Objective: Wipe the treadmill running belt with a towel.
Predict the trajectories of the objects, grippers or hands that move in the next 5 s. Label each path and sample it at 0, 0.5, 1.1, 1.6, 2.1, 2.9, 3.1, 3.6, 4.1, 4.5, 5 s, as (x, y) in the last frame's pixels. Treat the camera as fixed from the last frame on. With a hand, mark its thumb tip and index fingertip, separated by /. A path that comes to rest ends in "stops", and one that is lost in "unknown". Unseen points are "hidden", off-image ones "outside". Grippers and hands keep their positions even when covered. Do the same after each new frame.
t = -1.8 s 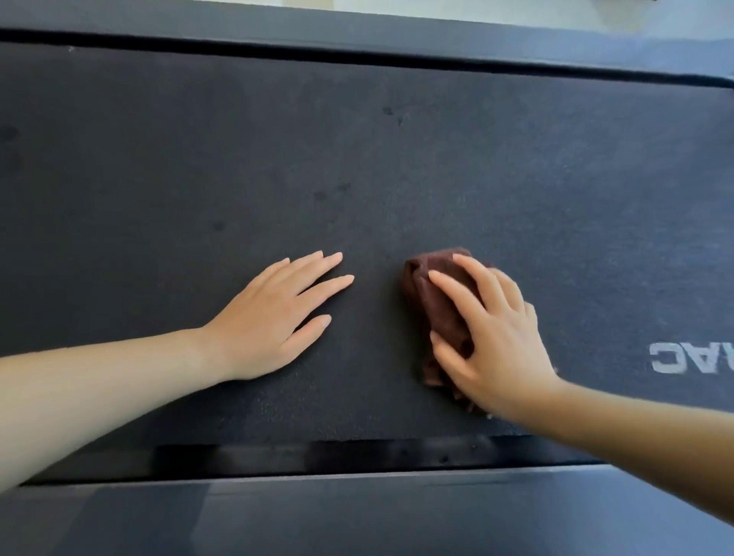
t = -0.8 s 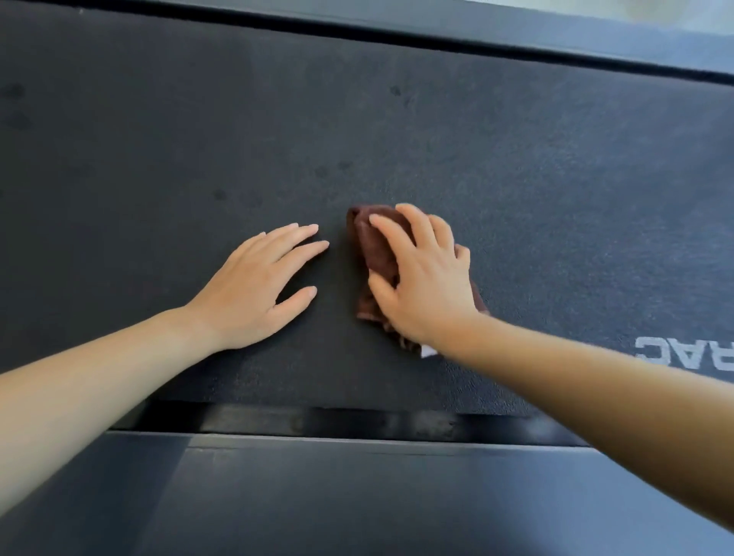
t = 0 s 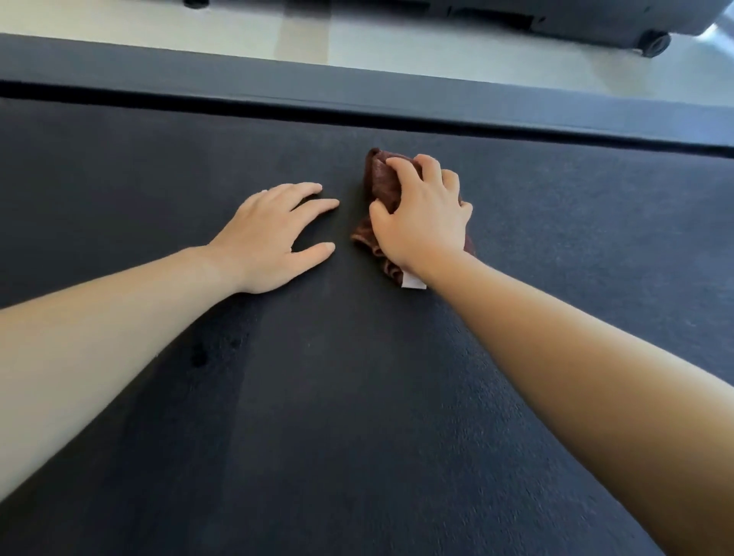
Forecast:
brown towel with white tag: (404, 214) (391, 163) (365, 289) (368, 311) (327, 385) (343, 216) (354, 163) (307, 278) (283, 213) (284, 149) (247, 284)
left hand: (330, 244)/(334, 199) (331, 242)/(335, 197) (259, 360)/(257, 304) (254, 380)/(262, 306) (198, 351)/(227, 294) (270, 230)/(279, 190) (275, 226)/(284, 187) (220, 255)/(227, 212) (189, 236)/(198, 194) (188, 229)/(201, 188) (164, 248)/(176, 209)
right hand: (376, 197)/(393, 157) (369, 153)/(383, 119) (323, 282)/(334, 229) (325, 300)/(341, 247) (286, 361)/(314, 300) (315, 198)/(340, 157) (332, 149)/(356, 114) (273, 273)/(293, 216) (250, 201)/(272, 155) (257, 137)/(278, 99) (208, 282)/(225, 221)

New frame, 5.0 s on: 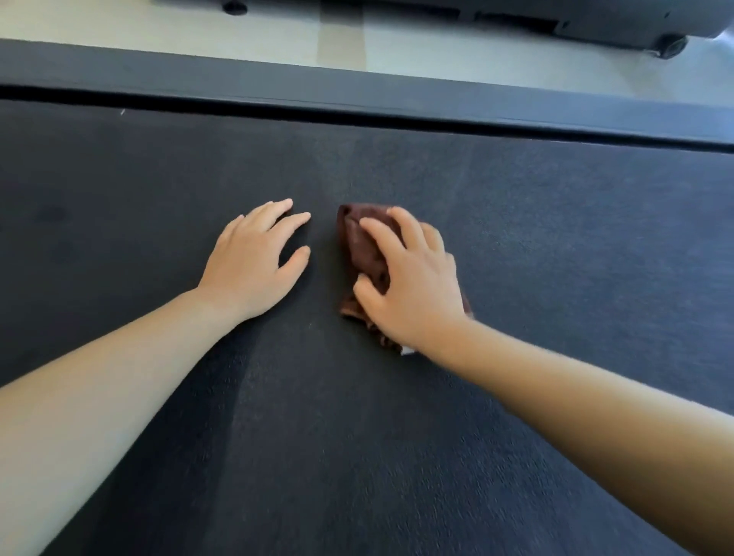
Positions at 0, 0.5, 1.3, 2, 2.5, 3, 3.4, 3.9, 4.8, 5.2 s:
brown towel with white tag: (387, 275) (359, 281) (336, 416) (286, 437) (259, 403) (261, 385) (312, 224) (321, 151) (223, 311) (203, 299)
left hand: (304, 245)/(306, 210) (277, 339)/(278, 285) (251, 378)/(250, 309) (130, 453)/(152, 376) (148, 445)/(175, 359) (168, 350)/(186, 290) (218, 246)/(221, 205) (217, 246)/(225, 206) (105, 364)/(127, 307) (109, 364)/(129, 310)
right hand: (357, 273)/(364, 220) (324, 276)/(333, 225) (309, 417)/(332, 341) (245, 434)/(266, 357) (218, 399)/(239, 326) (229, 376)/(249, 306) (283, 209)/(308, 170) (301, 136)/(322, 110) (190, 298)/(216, 244) (173, 294)/(199, 238)

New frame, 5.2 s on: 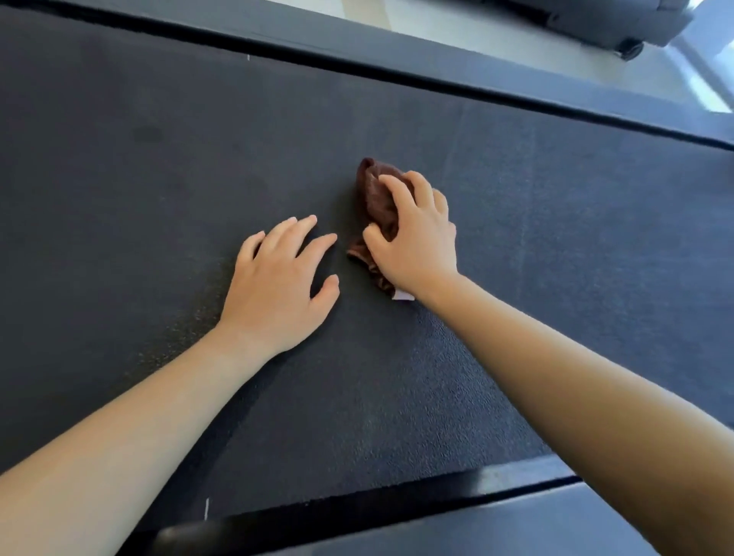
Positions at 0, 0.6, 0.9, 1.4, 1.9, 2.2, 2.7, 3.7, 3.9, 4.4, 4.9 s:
brown towel with white tag: (389, 227) (385, 260) (369, 204) (371, 207) (360, 386) (345, 320) (339, 235) (381, 120) (389, 99) (359, 149) (302, 224)
left hand: (332, 275)/(330, 234) (333, 275)/(318, 218) (329, 271)/(312, 221) (322, 265)/(311, 217) (263, 278)/(275, 233) (262, 280)/(275, 235) (259, 270)/(263, 222) (298, 142)/(301, 111) (299, 142)/(302, 110) (284, 134)/(281, 101) (186, 253)/(194, 207)
right hand: (370, 221)/(384, 177) (363, 252)/(373, 204) (346, 194)/(354, 151) (347, 204)/(356, 159) (319, 418)/(327, 338) (315, 311)/(329, 251) (309, 228)/(322, 178) (364, 99)/(384, 78) (375, 79)/(394, 59) (334, 138)/(352, 101) (273, 214)/(282, 165)

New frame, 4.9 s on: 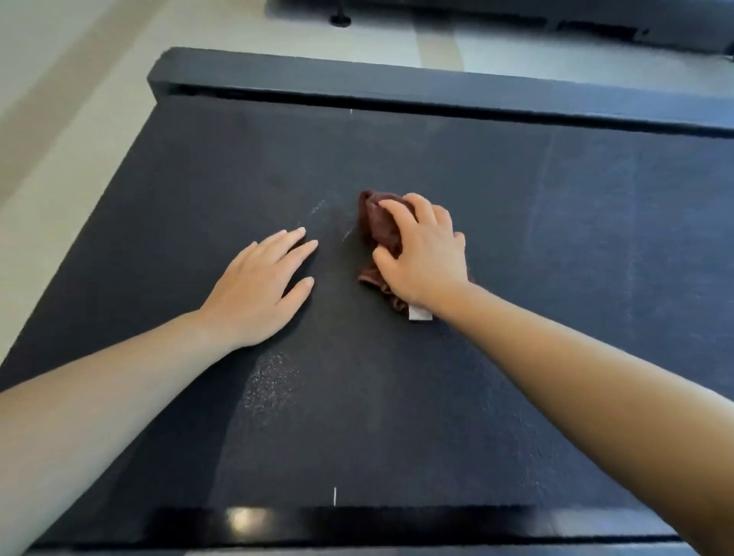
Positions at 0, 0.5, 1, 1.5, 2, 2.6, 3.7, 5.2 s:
brown towel with white tag: (401, 252) (387, 351) (374, 248) (397, 194) (414, 132) (382, 225) (343, 152) (258, 350)
left hand: (309, 278)/(314, 239) (291, 296)/(297, 257) (292, 295)/(294, 249) (338, 204)/(331, 170) (352, 168)/(351, 140) (313, 205)/(319, 177) (254, 168)/(253, 142) (197, 261)/(212, 223)
right hand: (378, 244)/(385, 202) (354, 357)/(357, 294) (346, 241)/(359, 200) (378, 180)/(394, 149) (401, 120)/(416, 96) (357, 220)/(369, 179) (322, 146)/(335, 113) (226, 348)/(252, 288)

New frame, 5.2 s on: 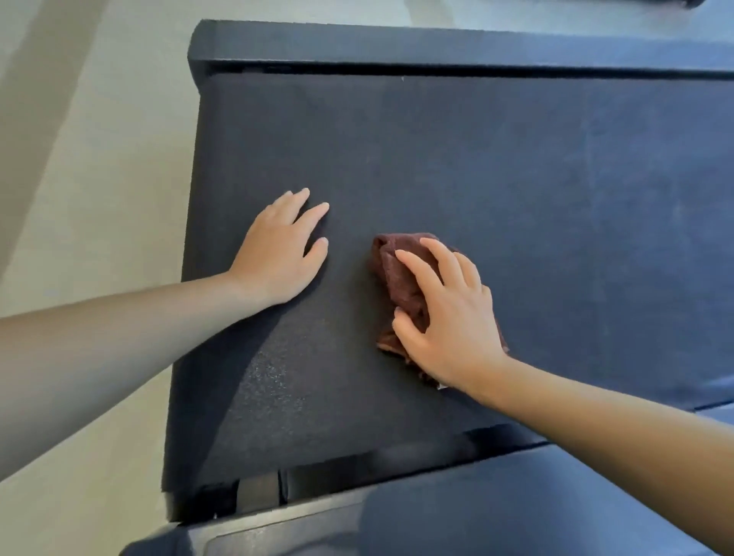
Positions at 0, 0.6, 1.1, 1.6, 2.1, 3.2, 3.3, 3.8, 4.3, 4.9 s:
brown towel with white tag: (422, 305) (341, 249) (321, 187) (313, 118) (313, 110) (230, 168) (227, 191) (219, 200) (216, 329) (186, 340)
left hand: (322, 235)/(322, 199) (272, 266)/(278, 225) (258, 208)/(249, 170) (248, 153)/(243, 122) (251, 151)/(243, 120) (188, 188)/(196, 151) (177, 205)/(192, 175) (118, 311)/(133, 291) (158, 292)/(170, 288) (89, 324)/(114, 313)
right hand: (396, 306)/(399, 251) (315, 241)/(327, 196) (291, 178)/(304, 137) (289, 105)/(304, 71) (290, 102)/(306, 66) (203, 162)/(218, 121) (197, 190)/(212, 146) (179, 193)/(195, 149) (179, 329)/(203, 267) (159, 354)/(177, 285)

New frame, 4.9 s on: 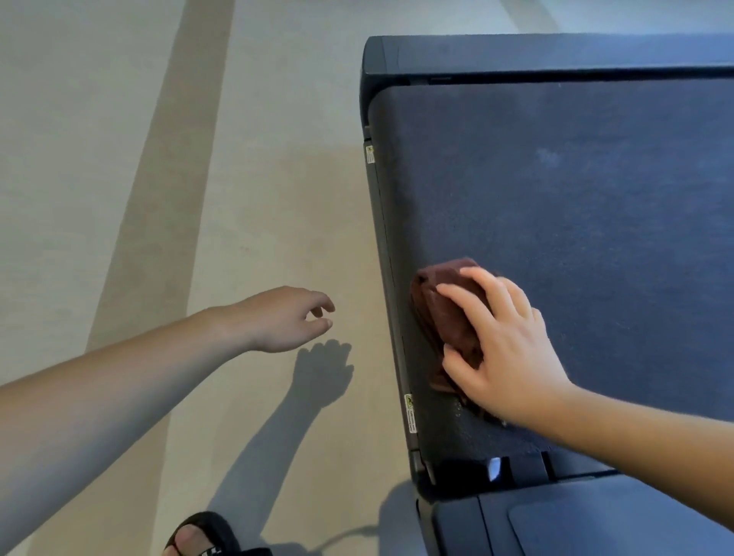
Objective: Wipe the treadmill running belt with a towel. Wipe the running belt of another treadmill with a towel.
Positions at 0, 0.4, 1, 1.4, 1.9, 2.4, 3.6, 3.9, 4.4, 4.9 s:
brown towel with white tag: (466, 334) (469, 337) (474, 293) (442, 265) (318, 214) hidden hidden hidden outside outside
left hand: (330, 317)/(333, 307) (351, 355)/(356, 342) (358, 335)/(361, 329) (291, 329)/(297, 316) (142, 230)/(165, 214) unknown
right hand: (444, 344)/(443, 284) (437, 343)/(438, 285) (445, 289)/(454, 237) (423, 262)/(418, 221) (300, 194)/(299, 153) unknown

